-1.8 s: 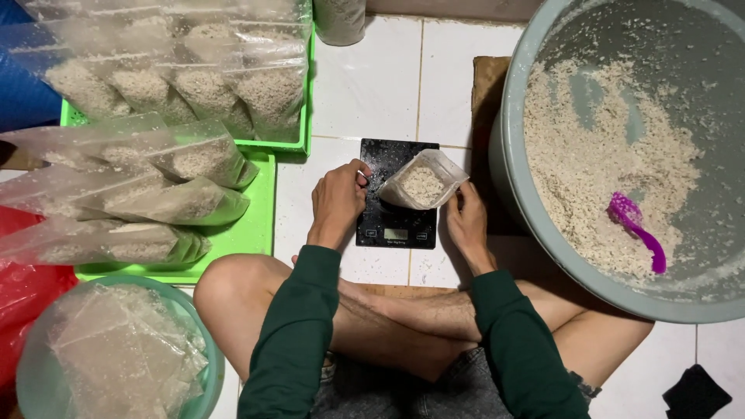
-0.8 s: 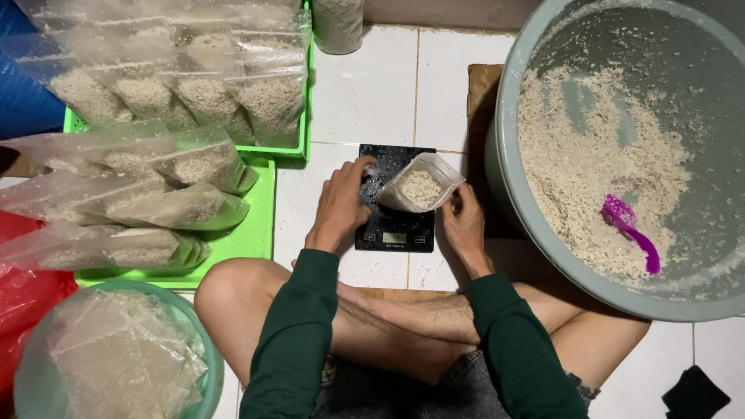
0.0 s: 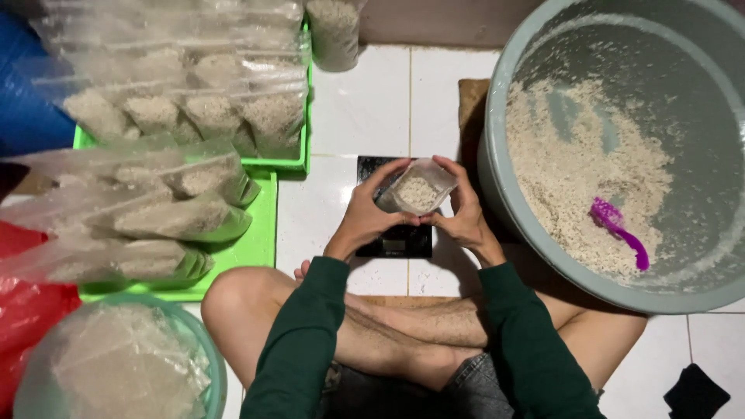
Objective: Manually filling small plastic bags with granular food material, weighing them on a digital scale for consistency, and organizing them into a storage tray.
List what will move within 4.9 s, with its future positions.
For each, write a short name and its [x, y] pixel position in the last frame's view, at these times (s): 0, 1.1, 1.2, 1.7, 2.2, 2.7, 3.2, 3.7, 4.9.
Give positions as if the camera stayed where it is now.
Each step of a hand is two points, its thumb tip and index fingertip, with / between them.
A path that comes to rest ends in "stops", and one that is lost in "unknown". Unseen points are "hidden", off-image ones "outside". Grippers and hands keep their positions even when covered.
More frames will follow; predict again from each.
clear zip bag filled with grain: [417, 191] [400, 194] [398, 192] [402, 191] [403, 194] stops
left hand: [425, 228]/[409, 161] [391, 184]/[386, 176] [390, 182]/[385, 177] [385, 175]/[383, 173] [387, 183]/[384, 185] [392, 185]/[391, 183] [402, 192]/[398, 189] stops
right hand: [416, 225]/[438, 158] [409, 176]/[425, 162] [410, 176]/[426, 162] [417, 174]/[432, 161] [413, 178]/[429, 163] [404, 186]/[422, 163] [400, 195]/[417, 161] [408, 193]/[428, 157] [431, 192]/[467, 178]

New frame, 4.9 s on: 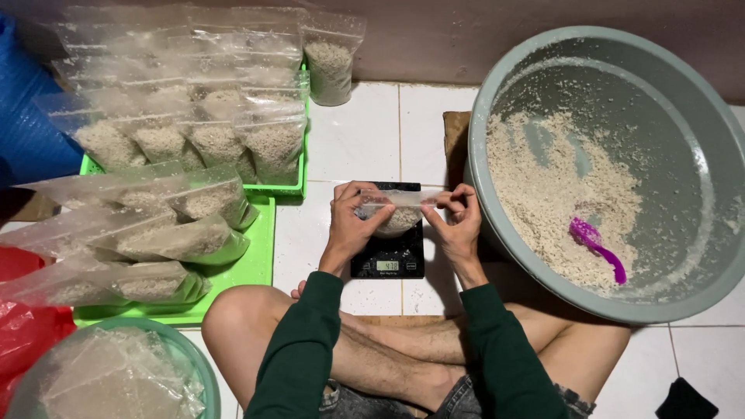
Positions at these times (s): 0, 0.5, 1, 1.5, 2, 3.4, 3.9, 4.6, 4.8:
clear zip bag filled with grain: [398, 213] [397, 213] [391, 217] [389, 215] [391, 214] [319, 77] [312, 109] stops
clear plastic zip pouch: hidden hidden hidden hidden hidden hidden hidden [98, 387] [100, 369]
left hand: [394, 211]/[389, 204] [394, 212]/[387, 202] [398, 217]/[389, 203] [387, 211]/[380, 205] [381, 207]/[377, 204] [361, 192]/[356, 181] [365, 193]/[355, 187] [134, 355]/[43, 388] [140, 349]/[48, 371]
right hand: [421, 209]/[454, 195] [427, 208]/[462, 196] [406, 214]/[443, 190] [402, 211]/[437, 190] [380, 244]/[409, 202] [316, 107]/[347, 74] [373, 196]/[378, 180] [398, 260]/[398, 246] [400, 265]/[397, 251]

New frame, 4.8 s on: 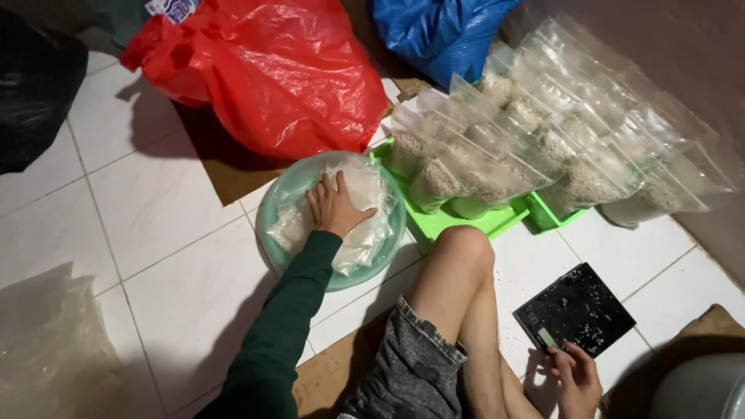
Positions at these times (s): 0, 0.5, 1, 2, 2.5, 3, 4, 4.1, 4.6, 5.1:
clear plastic zip pouch: [353, 198] [433, 179] [614, 352] [643, 363] [625, 383] [632, 387] [591, 385] [592, 385] [618, 388] [609, 379]
left hand: [374, 211]/[340, 173] [458, 212]/[408, 124] [595, 379]/[645, 322] [613, 353]/[626, 346] [599, 345]/[611, 328] [584, 315]/[584, 329] [570, 318]/[568, 325] [575, 315]/[572, 327] [583, 334]/[586, 340] [574, 325]/[580, 333]
right hand: [561, 357]/[568, 347] [558, 365]/[561, 348] [556, 376]/[596, 364] [613, 363]/[704, 388] [581, 370]/[689, 364] [567, 387]/[674, 364] outside/[658, 379] [574, 418]/[656, 376] [595, 404]/[694, 396] [591, 400]/[672, 384]

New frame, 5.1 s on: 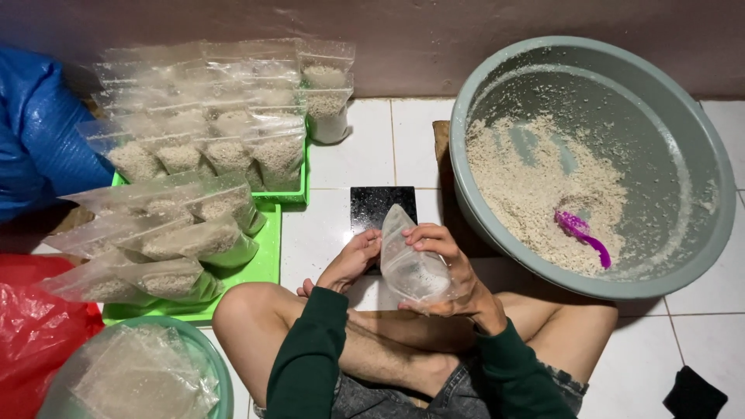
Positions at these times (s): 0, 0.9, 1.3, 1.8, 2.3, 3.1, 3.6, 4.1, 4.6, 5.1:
clear plastic zip pouch: [413, 261] [417, 245] [422, 237] [432, 262] [583, 207] [546, 189] [551, 185] stops
purple plastic scoop: [582, 235] [582, 235] [582, 235] [582, 235] [598, 227] [632, 198] [592, 215] [645, 194] [624, 179] [610, 180]
left hand: [381, 239]/[389, 238] [384, 243]/[385, 240] [403, 259]/[380, 204] [443, 306]/[430, 217] [579, 251]/[605, 153] [547, 225]/[553, 145] [568, 227]/[547, 133] [562, 222]/[541, 141] [559, 221]/[538, 140] [558, 219]/[540, 148]
right hand: [399, 305]/[413, 247] [399, 287]/[433, 235] [402, 254]/[431, 217] [406, 300]/[433, 223] [600, 211]/[599, 206] [647, 204]/[657, 203] [605, 215]/[621, 223] [680, 210]/[674, 219] [648, 191]/[647, 199] [628, 201]/[639, 202]

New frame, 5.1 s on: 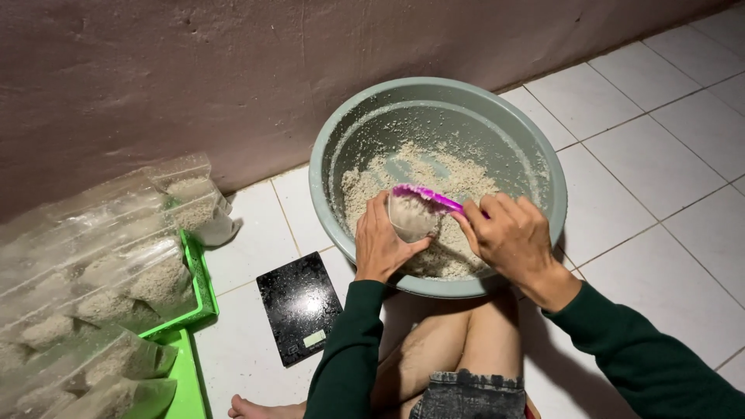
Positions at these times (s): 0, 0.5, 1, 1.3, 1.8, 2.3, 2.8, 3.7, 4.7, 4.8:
purple plastic scoop: [440, 200] [476, 178] [473, 196] [469, 218] [478, 205] [456, 200] [444, 199] [473, 172] [456, 225] [459, 221]
right hand: [461, 211]/[471, 208] [500, 189]/[507, 194] [492, 197]/[495, 205] [483, 219]/[492, 227] [504, 211]/[501, 218] [482, 203]/[484, 217] [471, 213]/[476, 211] [497, 185]/[503, 190] [469, 225]/[480, 233] [473, 220]/[483, 230]

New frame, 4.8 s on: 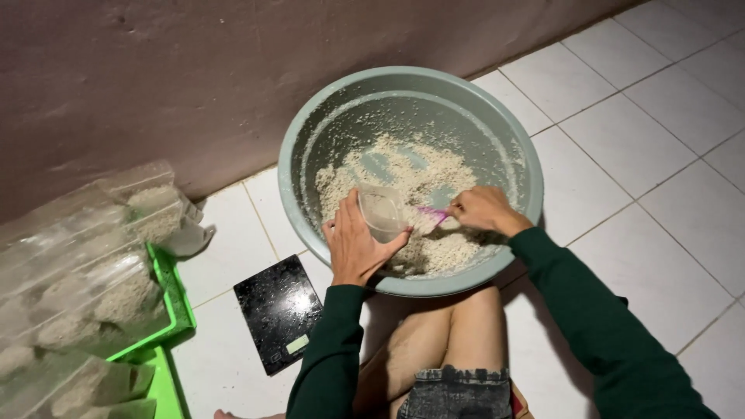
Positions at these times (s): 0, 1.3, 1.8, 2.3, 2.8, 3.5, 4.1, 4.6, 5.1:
purple plastic scoop: [439, 215] [409, 194] [413, 198] [481, 181] [433, 201] [453, 211] [434, 183] [417, 194] [408, 198]
right hand: [452, 214]/[463, 223] [433, 201]/[441, 199] [437, 204]/[449, 201] [495, 180]/[500, 187] [447, 198]/[458, 202] [472, 209]/[474, 217] [459, 187]/[455, 194] [439, 206]/[443, 202] [436, 206]/[445, 207]

